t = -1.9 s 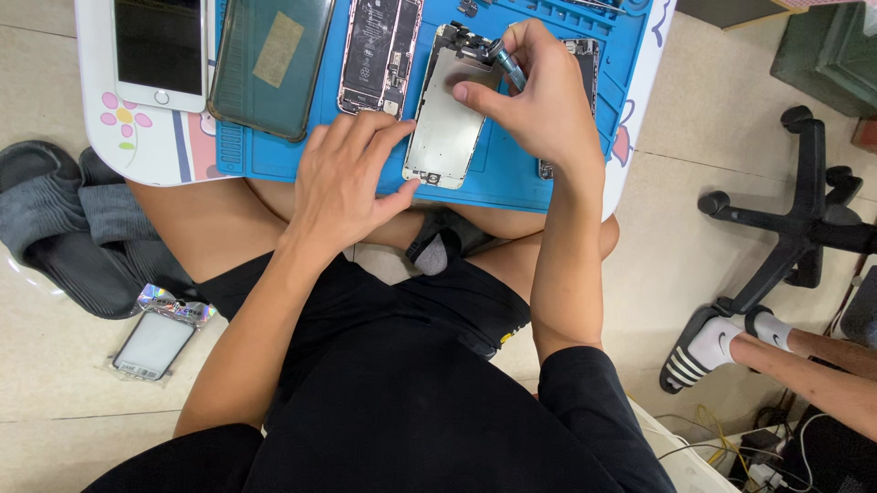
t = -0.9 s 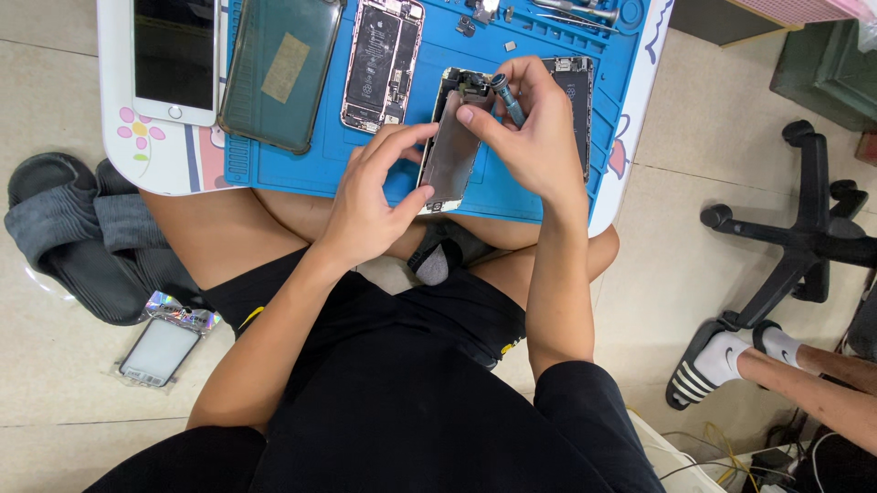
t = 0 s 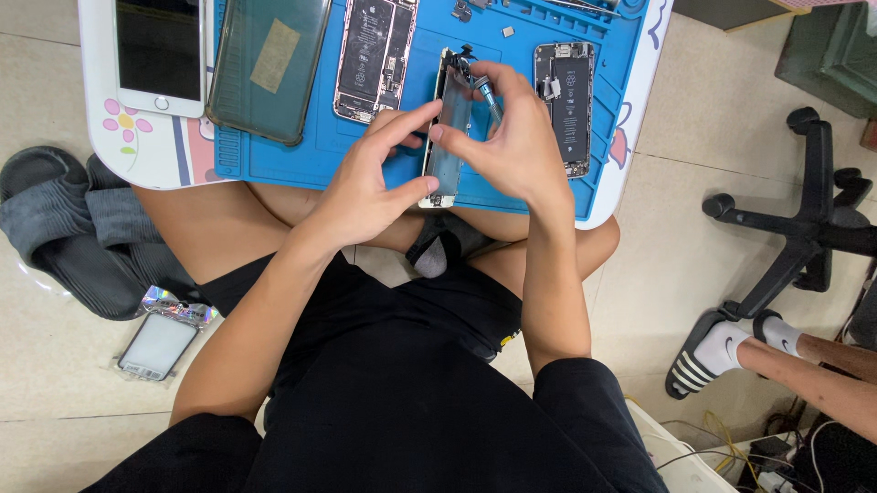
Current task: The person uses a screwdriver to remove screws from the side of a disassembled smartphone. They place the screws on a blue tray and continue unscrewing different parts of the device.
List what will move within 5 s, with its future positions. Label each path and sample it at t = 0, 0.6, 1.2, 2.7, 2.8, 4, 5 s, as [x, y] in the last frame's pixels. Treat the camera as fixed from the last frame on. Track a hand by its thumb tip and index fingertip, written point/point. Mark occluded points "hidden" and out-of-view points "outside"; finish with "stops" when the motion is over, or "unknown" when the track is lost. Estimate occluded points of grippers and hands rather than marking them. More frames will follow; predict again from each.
white phone screen assembly with metal backplate: [448, 130] [450, 129] [454, 124] [464, 111] [458, 105] [463, 94] [460, 93]
teal precision screwdriver: [488, 95] [483, 89] [483, 100] [500, 110] [494, 105] [514, 134] [491, 136]
left hand: [434, 183]/[441, 104] [430, 161]/[445, 106] [439, 164]/[458, 116] [436, 166]/[446, 139] [431, 159]/[440, 133] [426, 148]/[440, 124] [422, 146]/[437, 127]
right hand: [438, 128]/[471, 69] [452, 132]/[478, 72] [459, 132]/[487, 84] [477, 104]/[497, 64] [471, 96]/[490, 56] [517, 132]/[548, 114] [480, 147]/[564, 102]

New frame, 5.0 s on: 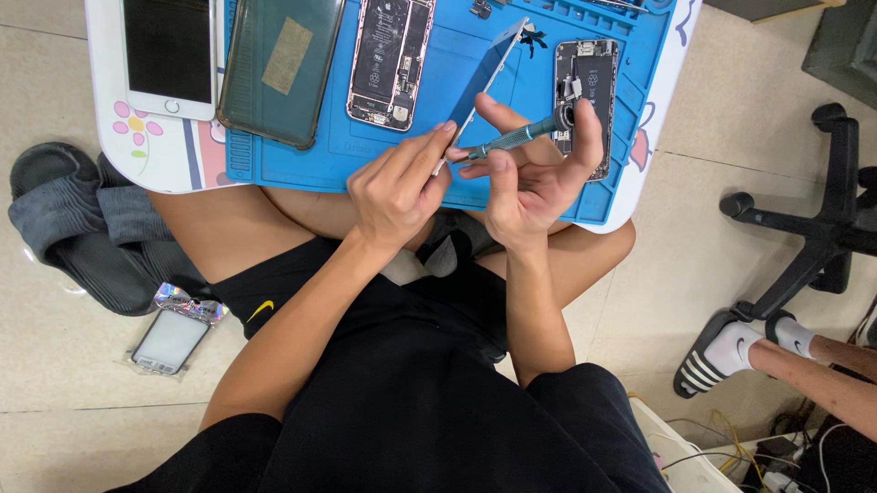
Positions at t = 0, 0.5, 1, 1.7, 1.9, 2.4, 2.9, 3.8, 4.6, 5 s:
teal precision screwdriver: [511, 140] [502, 141] [494, 144] [487, 151] [482, 150] [474, 150] [482, 147] [481, 149] [475, 148] [473, 145]
right hand: [499, 150]/[590, 106] [491, 155]/[554, 129] [480, 151]/[540, 126] [463, 165]/[526, 139] [467, 158]/[514, 142] [462, 163]/[502, 143] [466, 147]/[506, 142] [455, 156]/[512, 142] [479, 153]/[498, 144] [476, 152]/[504, 131]

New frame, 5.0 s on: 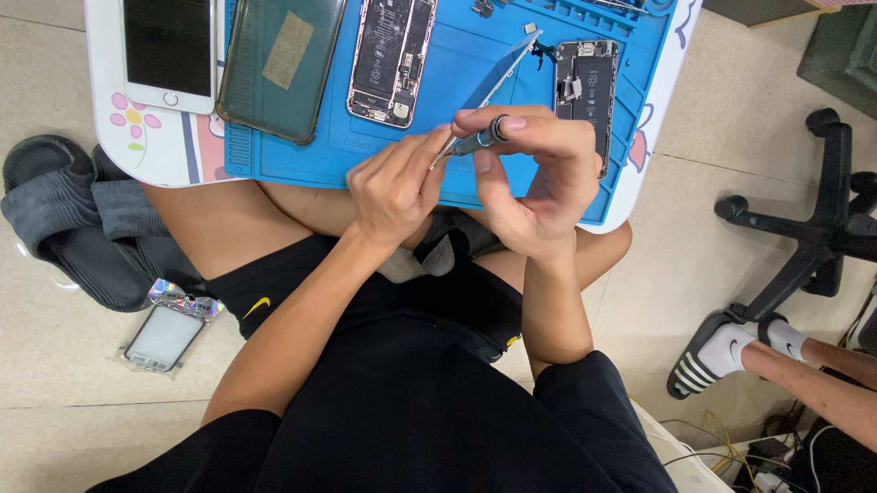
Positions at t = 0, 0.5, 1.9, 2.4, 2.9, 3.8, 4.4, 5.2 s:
white phone screen assembly with metal backplate: [486, 92] [489, 85] [487, 93] [488, 94] [498, 103] [506, 114] [489, 118] [490, 113]
teal precision screwdriver: [474, 141] [480, 140] [538, 130] [533, 142] [500, 125] [501, 132] [528, 150] [494, 145]
right hand: [477, 148]/[506, 127] [476, 148]/[513, 135] [550, 126]/[607, 93] [529, 141]/[568, 99] [487, 139]/[460, 127] [480, 146]/[459, 141] [525, 161]/[576, 127] [500, 155]/[540, 128]

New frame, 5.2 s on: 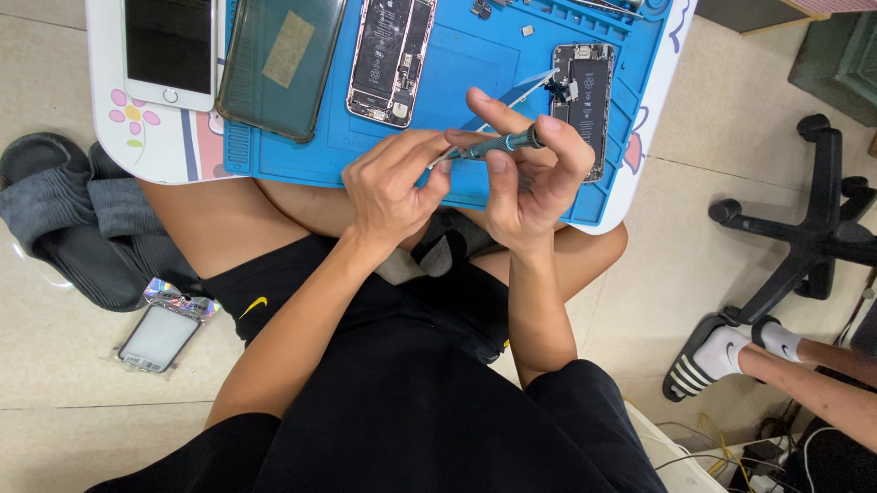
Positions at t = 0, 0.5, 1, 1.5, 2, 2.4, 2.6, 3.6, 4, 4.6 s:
white phone screen assembly with metal backplate: [491, 114] [488, 115] [476, 111] [466, 114] stops
teal precision screwdriver: [496, 144] [506, 143] [598, 74] outside outside outside outside outside outside outside
left hand: [444, 154]/[453, 142] [445, 150]/[456, 135] [434, 146]/[448, 122] [440, 158]/[433, 123] [433, 96]/[434, 82] outside outside [454, 18]/[438, 13] [441, 210]/[427, 166] [446, 192]/[454, 197]
right hand: [501, 154]/[542, 127] [514, 150]/[558, 120] [615, 71]/[676, 52] outside outside outside outside outside outside outside

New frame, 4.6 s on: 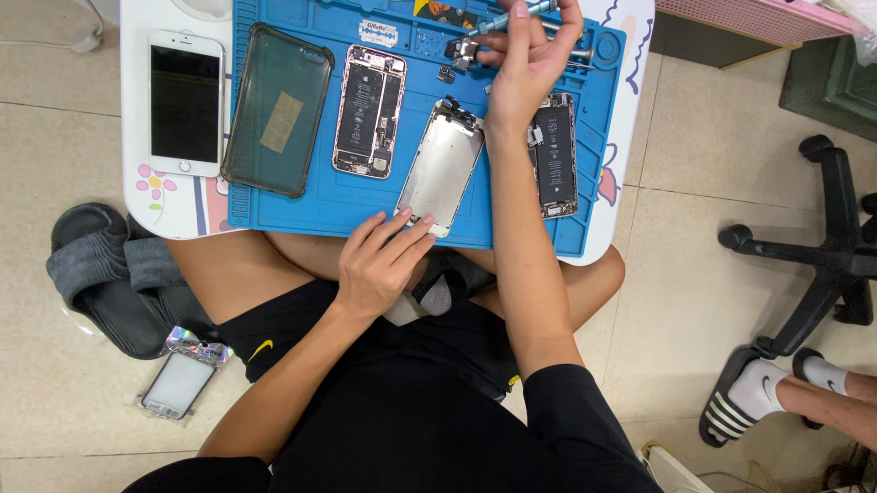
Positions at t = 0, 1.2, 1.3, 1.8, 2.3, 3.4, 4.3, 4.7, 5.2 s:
white phone screen assembly with metal backplate: [443, 167] [443, 167] [443, 167] [443, 167] [446, 162] [462, 179] stops
teal precision screwdriver: [504, 18] [498, 229] [493, 239] [474, 268] [457, 290] [523, 241] [528, 211] stops
left hand: [423, 231]/[432, 236] [420, 247]/[422, 231] [422, 247]/[423, 230] [431, 257]/[424, 225] [428, 220]/[422, 196] [419, 210]/[432, 203] stops
right hand: [523, 14]/outside [486, 220]/[480, 199] [482, 233]/[480, 211] [454, 257]/[477, 229] [429, 291]/[456, 246] [538, 227]/[543, 200] [528, 210]/[559, 185] [513, 212]/[570, 187] [498, 211]/[557, 201]

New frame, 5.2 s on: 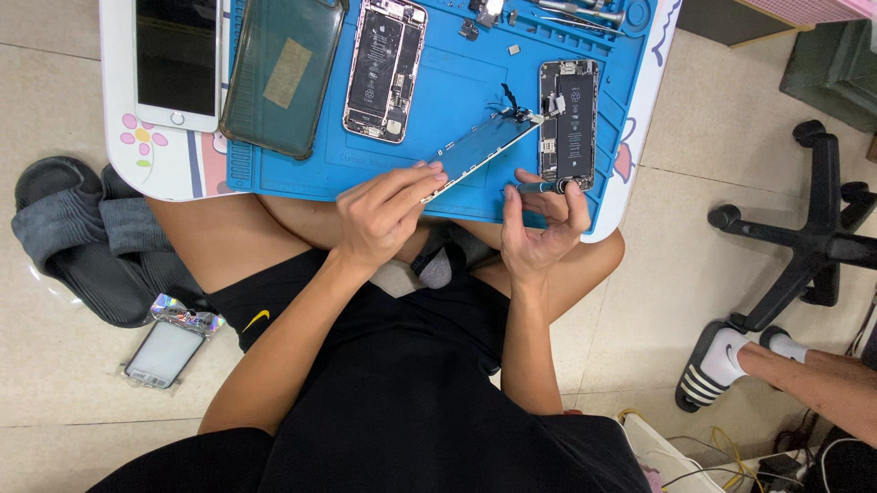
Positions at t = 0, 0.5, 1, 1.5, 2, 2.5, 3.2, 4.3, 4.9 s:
white phone screen assembly with metal backplate: [478, 152] [474, 147] [475, 144] [474, 139] stops
teal precision screwdriver: [543, 186] [580, 182] [478, 176] [470, 170] [465, 172] [463, 157] [453, 174] stops
right hand: [510, 188]/[576, 181] [549, 183]/[654, 179] [455, 179]/[533, 145] [450, 180]/[515, 144] [448, 182]/[503, 146] [438, 166]/[489, 136] [431, 185]/[483, 157] [429, 175]/[453, 146] [418, 174]/[453, 146]

